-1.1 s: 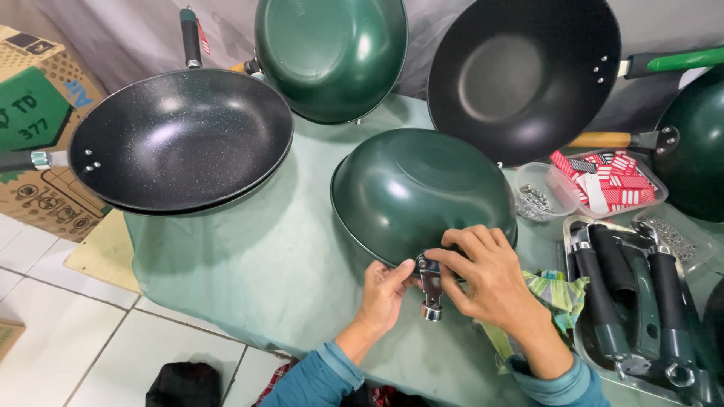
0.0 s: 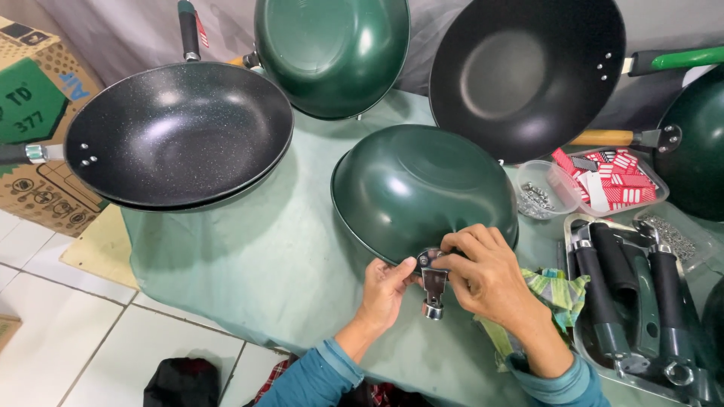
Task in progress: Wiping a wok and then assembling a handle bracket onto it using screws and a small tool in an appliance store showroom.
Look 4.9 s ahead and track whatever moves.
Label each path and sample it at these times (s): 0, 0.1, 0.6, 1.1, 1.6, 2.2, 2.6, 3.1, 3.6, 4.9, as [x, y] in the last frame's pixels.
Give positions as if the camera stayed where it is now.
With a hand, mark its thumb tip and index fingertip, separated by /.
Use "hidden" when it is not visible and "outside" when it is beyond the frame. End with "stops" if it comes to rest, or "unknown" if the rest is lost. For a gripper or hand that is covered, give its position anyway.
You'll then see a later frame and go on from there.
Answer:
right hand: [459, 257]/[437, 266] [460, 259]/[429, 261] [453, 258]/[435, 269] [430, 260]/[422, 265] [425, 262]/[426, 266] [422, 259]/[426, 265] [425, 256]/[429, 269] [424, 258]/[425, 265] [424, 258]/[427, 269] [438, 255]/[443, 259]

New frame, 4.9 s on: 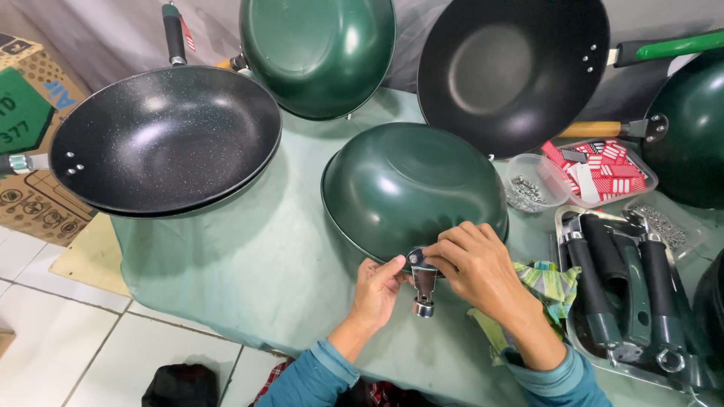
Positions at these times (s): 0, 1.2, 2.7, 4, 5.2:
green wok with speckled black interior: [413, 193] [414, 193] [406, 203] [430, 159] [426, 204]
chrome handle bracket: [423, 283] [420, 288] [390, 282] [304, 170] [312, 183]
left hand: [404, 260]/[407, 254] [408, 257]/[411, 250] [357, 261]/[351, 252] [309, 198]/[314, 223] [341, 236]/[363, 252]
right hand: [429, 253]/[434, 256] [410, 257]/[417, 266] [496, 226]/[502, 209] [509, 219]/[526, 200] [536, 216]/[541, 198]

